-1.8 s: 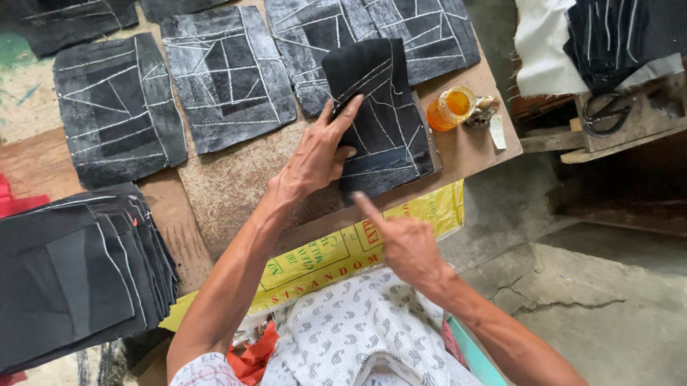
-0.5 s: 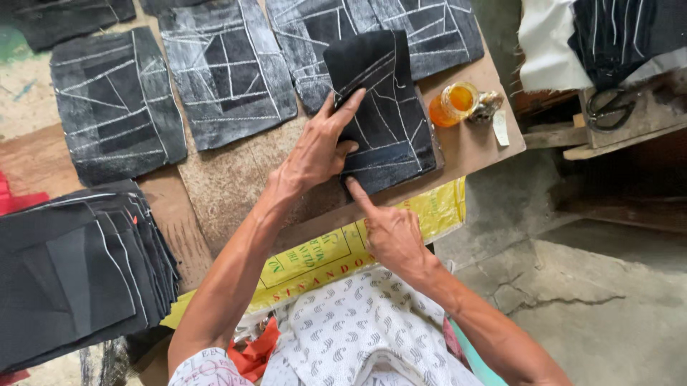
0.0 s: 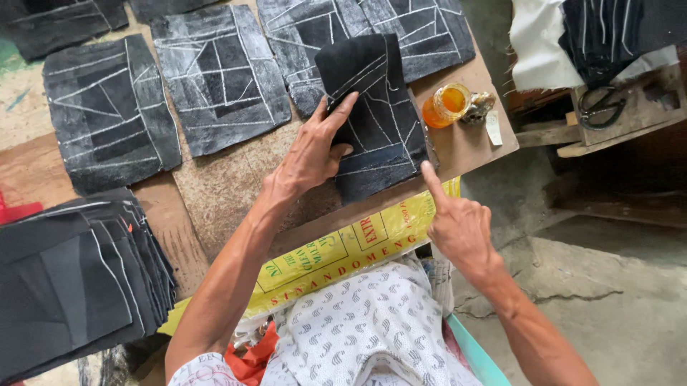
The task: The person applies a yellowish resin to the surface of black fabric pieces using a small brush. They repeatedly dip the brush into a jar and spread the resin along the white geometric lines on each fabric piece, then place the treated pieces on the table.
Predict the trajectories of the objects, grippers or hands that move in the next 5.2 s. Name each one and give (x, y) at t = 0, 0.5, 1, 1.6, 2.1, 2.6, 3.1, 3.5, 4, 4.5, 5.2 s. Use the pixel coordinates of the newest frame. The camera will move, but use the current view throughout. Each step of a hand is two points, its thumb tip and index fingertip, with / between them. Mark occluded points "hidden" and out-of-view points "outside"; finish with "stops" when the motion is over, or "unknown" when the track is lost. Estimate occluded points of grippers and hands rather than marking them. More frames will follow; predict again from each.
black patchwork fabric piece with white seams and a blue strip: (374, 118) (372, 121) (373, 119) (373, 130) (360, 135) (337, 154) (347, 153) (347, 139) (349, 142) (345, 144) (343, 149)
left hand: (348, 153)/(353, 92) (351, 154)/(357, 92) (351, 155)/(355, 93) (388, 70)/outside (331, 93)/(335, 80) (294, 163)/(295, 143) (304, 161)/(301, 134) (307, 156)/(299, 124) (311, 161)/(299, 121) (299, 166)/(290, 144) (295, 165)/(285, 134)
right hand: (445, 217)/(429, 162) (449, 207)/(432, 158) (436, 204)/(429, 145) (418, 235)/(408, 177) (436, 229)/(410, 204) (476, 125)/(443, 105) (494, 127)/(466, 103) (538, 138)/(529, 121) (407, 222)/(407, 161) (370, 239)/(362, 179) (412, 209)/(411, 150)

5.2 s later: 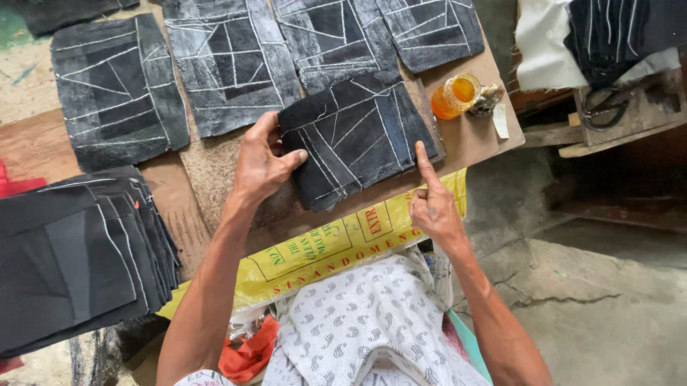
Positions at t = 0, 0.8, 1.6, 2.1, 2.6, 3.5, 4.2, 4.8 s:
black patchwork fabric piece with white seams and a blue strip: (354, 139) (357, 140) (358, 140) (363, 140) (363, 140) (366, 144) (356, 147) (374, 102)
left hand: (305, 153)/(297, 121) (306, 153)/(296, 120) (306, 151)/(298, 125) (310, 151)/(302, 125) (307, 151)/(298, 120) (350, 128)/(345, 79) (332, 128)/(357, 107) (355, 129)/(348, 93)
right hand: (420, 203)/(422, 144) (365, 212)/(337, 203) (458, 157)/(449, 135) (352, 234)/(326, 186) (363, 228)/(333, 201) (370, 233)/(347, 183) (491, 114)/(461, 97) (505, 121)/(481, 97)

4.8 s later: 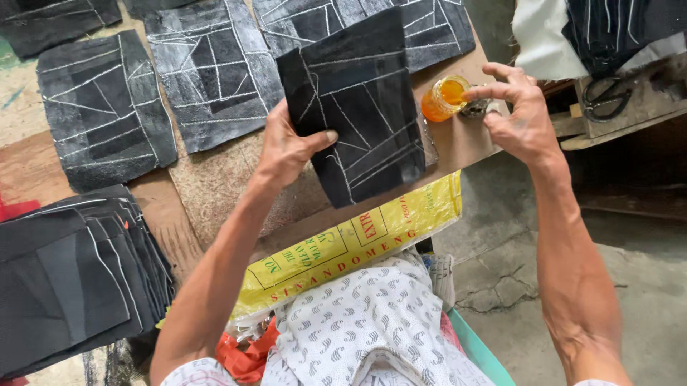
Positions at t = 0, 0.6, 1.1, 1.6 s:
left hand: (339, 135)/(330, 99) (329, 128)/(315, 87) (332, 130)/(320, 88) (331, 132)/(321, 93)
right hand: (492, 119)/(466, 96) (412, 218)/(410, 159) (376, 245)/(353, 190) (374, 226)/(356, 175)

